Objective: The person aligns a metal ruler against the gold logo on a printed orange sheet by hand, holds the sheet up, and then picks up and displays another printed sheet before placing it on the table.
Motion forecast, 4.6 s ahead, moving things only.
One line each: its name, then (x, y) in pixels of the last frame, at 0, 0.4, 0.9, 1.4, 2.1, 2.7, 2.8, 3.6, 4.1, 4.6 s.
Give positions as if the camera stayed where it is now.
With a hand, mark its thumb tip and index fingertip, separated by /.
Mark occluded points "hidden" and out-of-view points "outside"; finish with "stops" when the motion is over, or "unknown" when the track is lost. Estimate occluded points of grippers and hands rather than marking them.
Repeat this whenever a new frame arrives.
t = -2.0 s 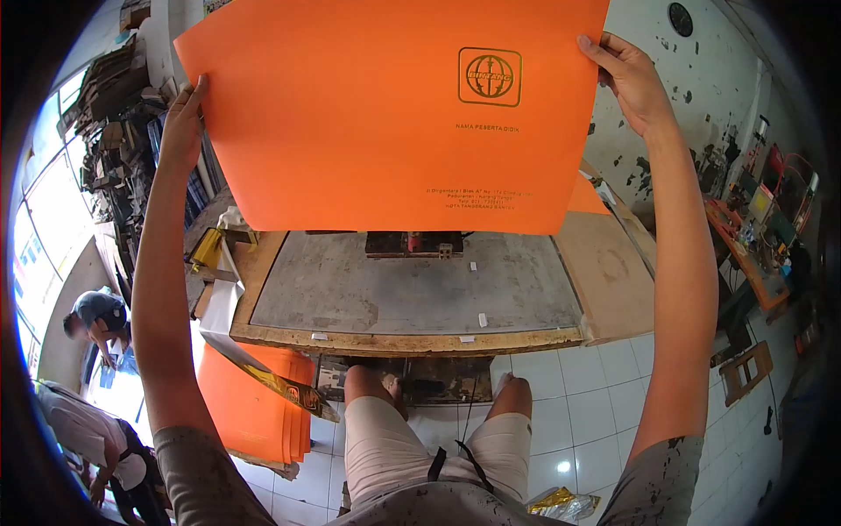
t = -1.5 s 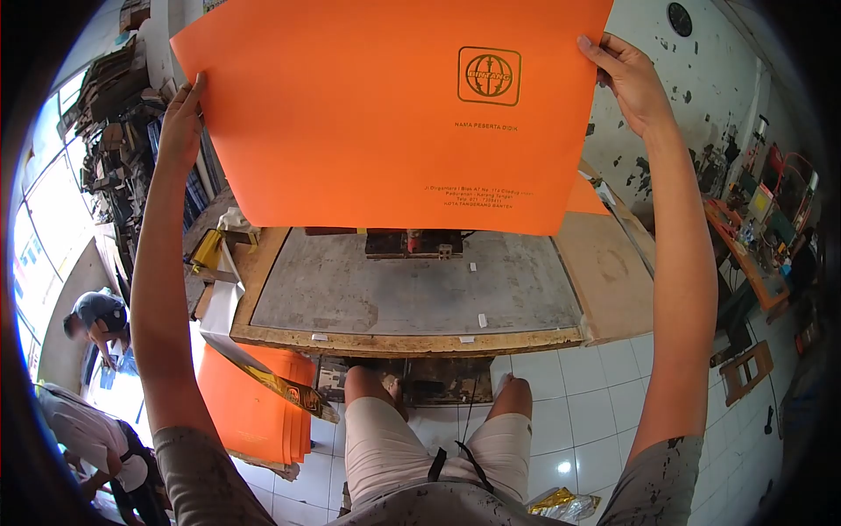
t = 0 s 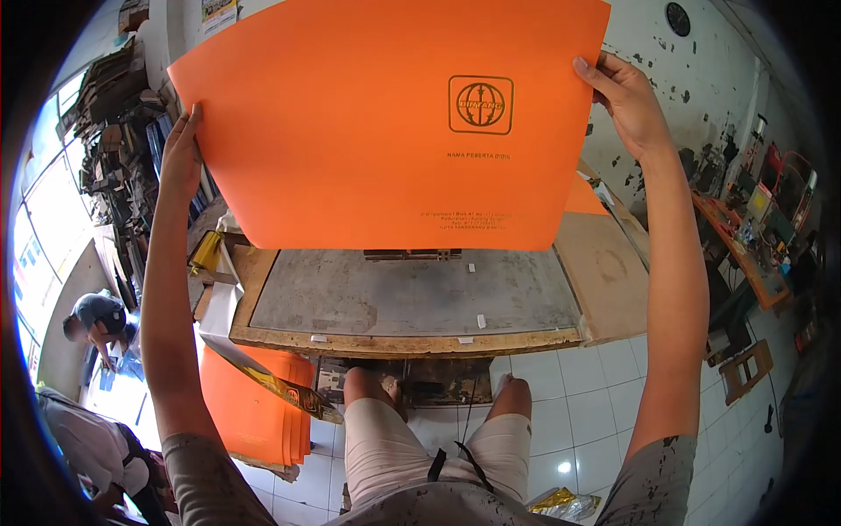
orange sheet with gold logo: (390, 129) (400, 182) (446, 330) (488, 317) (494, 300) (504, 299) (505, 299) (529, 289) (531, 295) (531, 298)
long metal ruler: (623, 217) (623, 217) (623, 217) (623, 217) (646, 246) (634, 272) (642, 290) (603, 344) (599, 342) (595, 356)
left hand: (196, 107)/(208, 102) (198, 168)/(211, 164) (316, 336)/(301, 321) (497, 345)/(500, 316) (526, 333)/(519, 305) (530, 325)/(521, 294) (529, 325)/(521, 294) (540, 329)/(537, 297) (541, 334)/(545, 313) (541, 332)/(543, 316)
right hand: (577, 64)/(569, 67) (584, 125)/(576, 128) (543, 270)/(545, 255) (555, 268)/(558, 260) (658, 268)/(657, 265) (593, 364)/(604, 373) (596, 362)/(609, 373) (662, 348)/(667, 356) (661, 358)/(668, 359) (659, 362)/(667, 364)

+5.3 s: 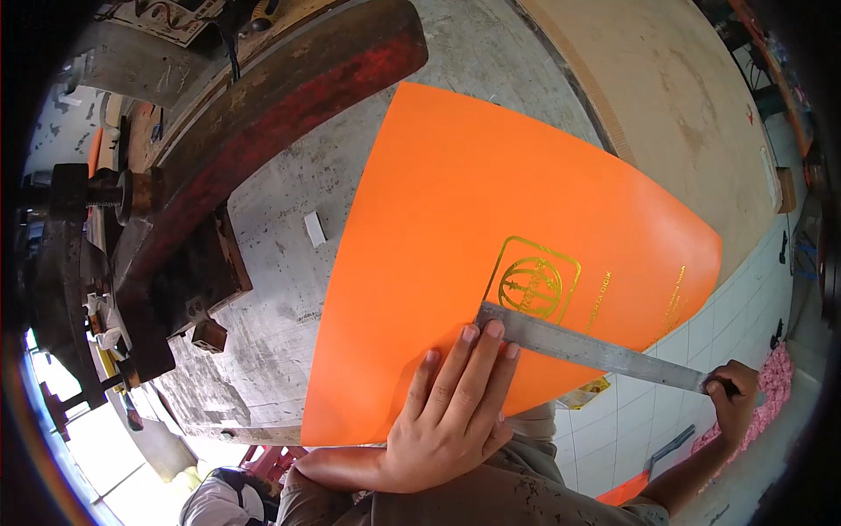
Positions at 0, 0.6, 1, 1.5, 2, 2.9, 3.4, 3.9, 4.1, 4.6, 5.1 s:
long metal ruler: (611, 358) (607, 362) (601, 360) (599, 360) (600, 359) (597, 362) (595, 362) (594, 363) (594, 363) (593, 363) (603, 353)
left hand: (494, 410)/(499, 346) (492, 409)/(511, 349) (487, 412)/(508, 349) (491, 410)/(508, 349) (492, 410)/(509, 348) (505, 411)/(504, 349) (502, 409)/(503, 347) (503, 411)/(502, 350) (505, 410)/(501, 348) (497, 410)/(500, 352) (514, 407)/(513, 340)
right hand: (707, 383)/(717, 379) (702, 383)/(710, 378) (697, 377)/(704, 377) (695, 374)/(699, 376) (694, 370)/(700, 375) (693, 372)/(699, 378) (693, 373)/(697, 378) (691, 371)/(696, 377) (691, 371)/(695, 377) (691, 372)/(696, 378) (703, 365)/(706, 371)

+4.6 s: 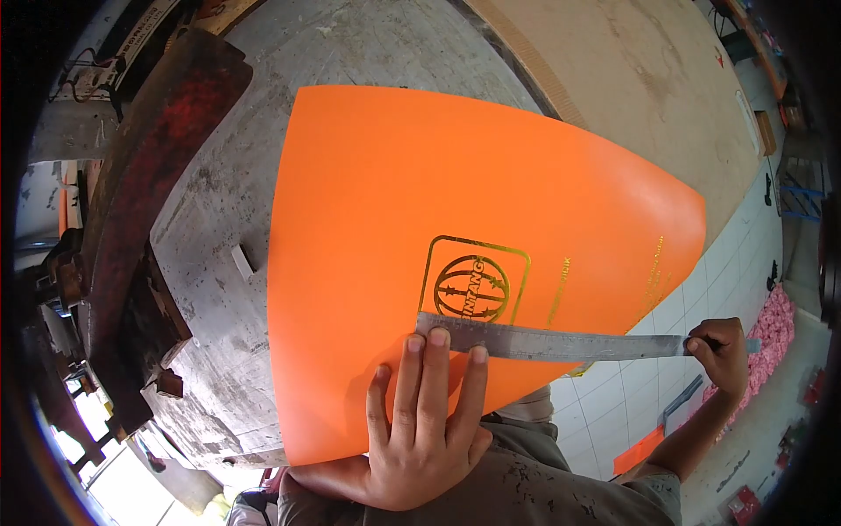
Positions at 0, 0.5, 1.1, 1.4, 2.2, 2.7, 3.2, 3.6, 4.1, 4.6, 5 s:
orange sheet with gold logo: (414, 270) (417, 268) (407, 254) (405, 252) (419, 249) stops
long metal ruler: (578, 347) (587, 336) (595, 301) (595, 304) (591, 306) stops
left hand: (467, 419)/(462, 357) (483, 417)/(470, 347) (493, 373)/(475, 307) (494, 372)/(475, 309) (506, 370)/(475, 306) (515, 368)/(474, 302) (503, 372)/(477, 305) (514, 372)/(496, 292) (510, 370)/(490, 295) (504, 371)/(476, 305) (500, 371)/(477, 302)
right hand: (689, 342)/(695, 346) (701, 334)/(706, 339) (709, 319)/(717, 320) (708, 319)/(716, 323) (705, 318)/(713, 323) (704, 314)/(712, 317) stops

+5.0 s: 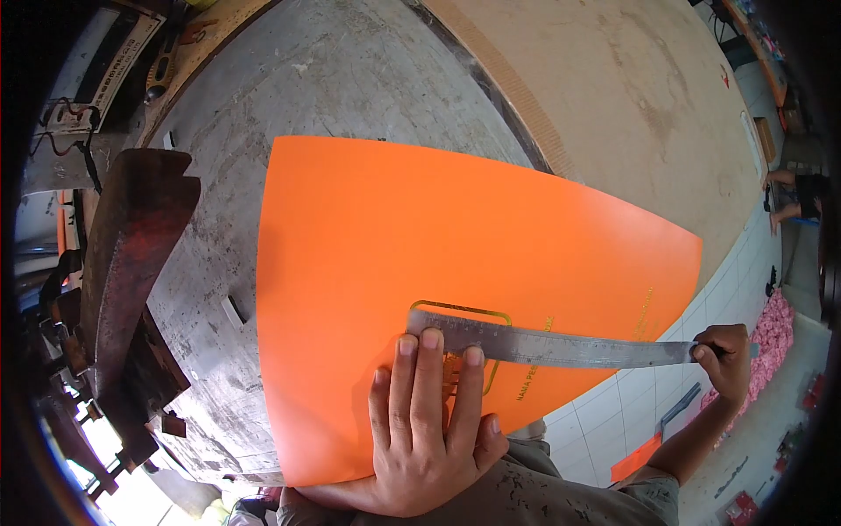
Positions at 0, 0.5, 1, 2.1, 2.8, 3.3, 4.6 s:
orange sheet with gold logo: (407, 300) (408, 301) (404, 317) (396, 337) (397, 330) (396, 332) (406, 332)
long metal ruler: (574, 351) (575, 351) (579, 353) (581, 390) (579, 386) stops
left hand: (483, 420)/(462, 354) (498, 419)/(461, 355) (486, 429)/(455, 369) (463, 447)/(453, 421) (463, 444)/(450, 415) (463, 444)/(448, 414) (459, 446)/(460, 411)
right hand: (692, 350)/(701, 348) (692, 350)/(701, 349) (695, 358)/(701, 356) (692, 385)/(701, 380) (695, 378)/(707, 374) (696, 372)/(708, 370) (687, 363)/(695, 361)

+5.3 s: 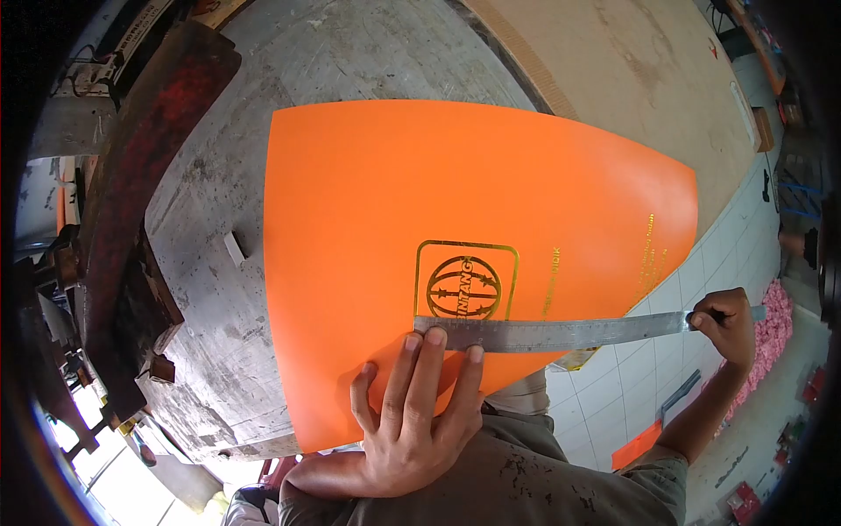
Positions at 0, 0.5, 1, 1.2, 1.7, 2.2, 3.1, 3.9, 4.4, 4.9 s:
orange sheet with gold logo: (411, 270) (411, 270) (405, 286) (399, 315) (386, 417) (421, 331) (413, 324) outside outside outside
long metal ruler: (578, 334) (578, 334) (588, 313) (677, 163) (674, 47) (688, 89) stops
left hand: (470, 393)/(464, 354) (472, 396)/(465, 354) (465, 394)/(441, 362) (454, 408)/(432, 378) (395, 437)/(320, 422) outside (368, 508)/(363, 495) outside/(197, 520) outside outside
right hand: (692, 318)/(698, 321) (691, 318)/(697, 321) (701, 315)/(704, 320) (734, 281)/(729, 281) (715, 128)/(720, 98) (578, 290)/(621, 204) (569, 290)/(602, 225) outside outside outside

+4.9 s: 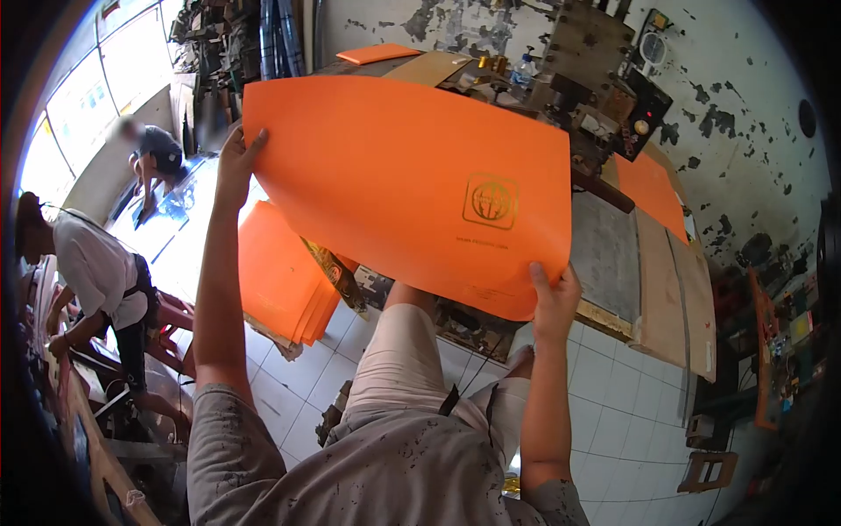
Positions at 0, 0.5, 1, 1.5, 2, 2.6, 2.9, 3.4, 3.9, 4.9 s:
orange sheet with gold logo: (414, 184) (382, 260) (489, 173) (488, 240) (499, 245) (487, 270) (485, 276) (481, 282) (485, 282) (458, 301)
left hand: (265, 130)/(267, 124) (229, 222)/(229, 212) (342, 102)/(335, 93) (385, 168)/(369, 151) (391, 173)/(381, 164) (435, 346)/(448, 342) (434, 363)/(447, 356) (430, 356)/(442, 349) (426, 365)/(441, 352) unknown
right hand: (533, 265)/(538, 255) (523, 324)/(527, 295) (610, 248)/(639, 224) (583, 302)/(588, 289) (579, 312)/(590, 300) (573, 317)/(589, 306) (571, 318)/(584, 308) (564, 357)/(565, 349) (569, 359)/(568, 349) (534, 379)/(536, 373)

